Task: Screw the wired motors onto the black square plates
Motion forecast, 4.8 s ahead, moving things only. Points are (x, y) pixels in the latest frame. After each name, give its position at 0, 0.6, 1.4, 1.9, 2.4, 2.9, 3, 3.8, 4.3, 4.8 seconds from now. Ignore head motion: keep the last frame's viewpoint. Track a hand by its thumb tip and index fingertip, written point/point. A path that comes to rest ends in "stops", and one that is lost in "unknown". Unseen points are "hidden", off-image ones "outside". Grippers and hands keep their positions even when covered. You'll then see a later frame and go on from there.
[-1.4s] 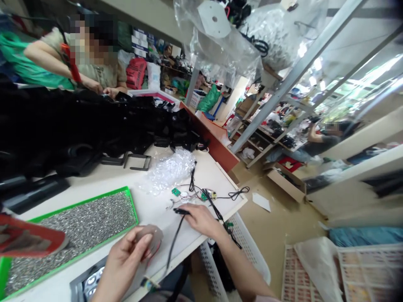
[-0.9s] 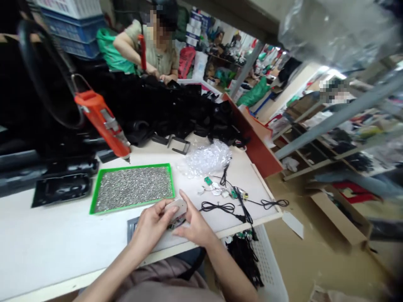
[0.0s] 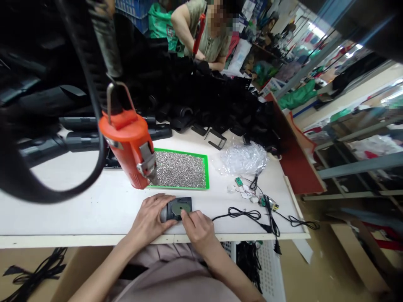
wired motor with white board and black power cord: (214, 218) (213, 217) (200, 219) (200, 221) (213, 222) (208, 212) (210, 208) (187, 209) (180, 209) (181, 211)
orange electric screwdriver: (130, 148) (130, 148) (130, 148) (130, 148) (130, 148) (130, 148) (130, 148) (130, 148) (130, 148) (154, 157)
left hand: (173, 218)/(175, 199) (172, 218)/(174, 199) (177, 210)/(176, 199) (179, 208)/(177, 198) (179, 207)/(177, 198) (179, 207)/(177, 198) (179, 207)/(177, 198) (173, 209)/(177, 194) (170, 211)/(176, 193) (176, 170)/(175, 167)
right hand: (186, 217)/(182, 213) (187, 220)/(182, 214) (185, 225)/(180, 213) (187, 227)/(184, 228) (216, 217)/(213, 215) (203, 217)/(205, 208) (204, 213)/(206, 202) (187, 215)/(187, 207) (182, 215)/(182, 211) unknown

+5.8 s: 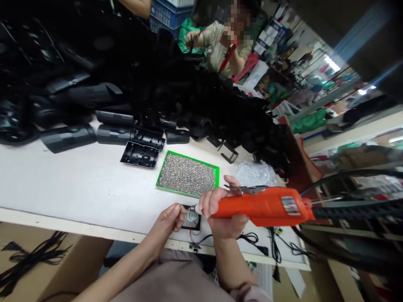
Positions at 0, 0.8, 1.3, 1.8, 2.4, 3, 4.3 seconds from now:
orange electric screwdriver: (258, 207) (262, 214) (266, 214) (250, 217) (238, 217) (236, 212) (250, 204)
left hand: (182, 204)/(183, 216) (192, 210)/(190, 224) (191, 208)/(190, 227) (191, 176)/(188, 176) (197, 208)/(197, 206) (196, 211)/(198, 211) (186, 204)/(189, 204)
right hand: (245, 216)/(226, 173) (254, 228)/(235, 192) (263, 229)/(242, 188) (239, 224)/(231, 196) (220, 224)/(216, 198) (223, 221)/(213, 199) (238, 214)/(216, 200)

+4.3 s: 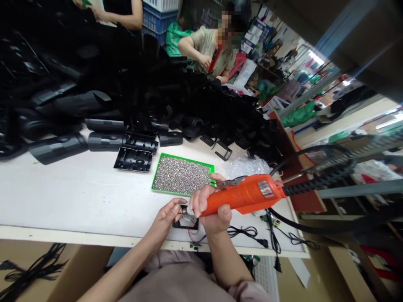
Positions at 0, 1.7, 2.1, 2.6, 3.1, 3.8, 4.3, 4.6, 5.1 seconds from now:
orange electric screwdriver: (239, 197) hidden (256, 215) (241, 222) (241, 223) (239, 216) (217, 207) (229, 200) (254, 186)
left hand: (181, 204)/(185, 204) (182, 231)/(189, 229) (185, 228)/(186, 229) (185, 228)/(182, 230) (184, 229)/(183, 230) (182, 227)/(182, 221) (178, 229)/(185, 225) (177, 229)/(185, 224) (185, 180)/(182, 175)

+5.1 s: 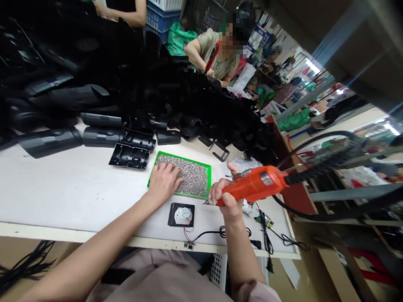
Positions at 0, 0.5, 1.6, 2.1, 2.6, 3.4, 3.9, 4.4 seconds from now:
wired motor with white board and black power cord: (183, 215) (183, 215) (183, 215) (183, 215) (182, 216) (183, 218) stops
orange electric screwdriver: (250, 187) (236, 184) (228, 207) (231, 208) (229, 211) (215, 206) (209, 203) (204, 200)
left hand: (182, 179)/(179, 174) (180, 173)/(181, 171) (167, 221)/(167, 222) (169, 223)/(171, 224) (172, 227)/(174, 224) (171, 229)/(179, 225) stops
right hand: (223, 194)/(226, 169) (211, 188)/(216, 167) (205, 217)/(193, 189) (208, 220)/(193, 194) (206, 221)/(199, 191) (189, 213)/(186, 200) unknown

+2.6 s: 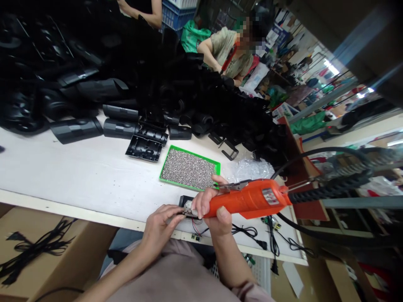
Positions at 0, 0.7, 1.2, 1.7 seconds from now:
orange electric screwdriver: (244, 200) (226, 198) (221, 195) (215, 192)
right hand: (222, 207)/(214, 181) (201, 202)/(198, 190) unknown

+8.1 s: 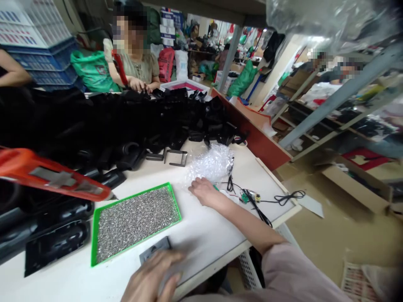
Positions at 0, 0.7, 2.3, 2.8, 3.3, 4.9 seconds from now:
clear round plastic lens: hidden (208, 200) (147, 294) (147, 296) (137, 288) (160, 251)
left hand: (181, 259)/(189, 246) (186, 192)/(192, 181) outside/(152, 277) outside/(150, 279) (132, 294)/(138, 270) (196, 248)/(208, 234)
right hand: (197, 193)/(193, 193) (214, 200)/(210, 203) unknown

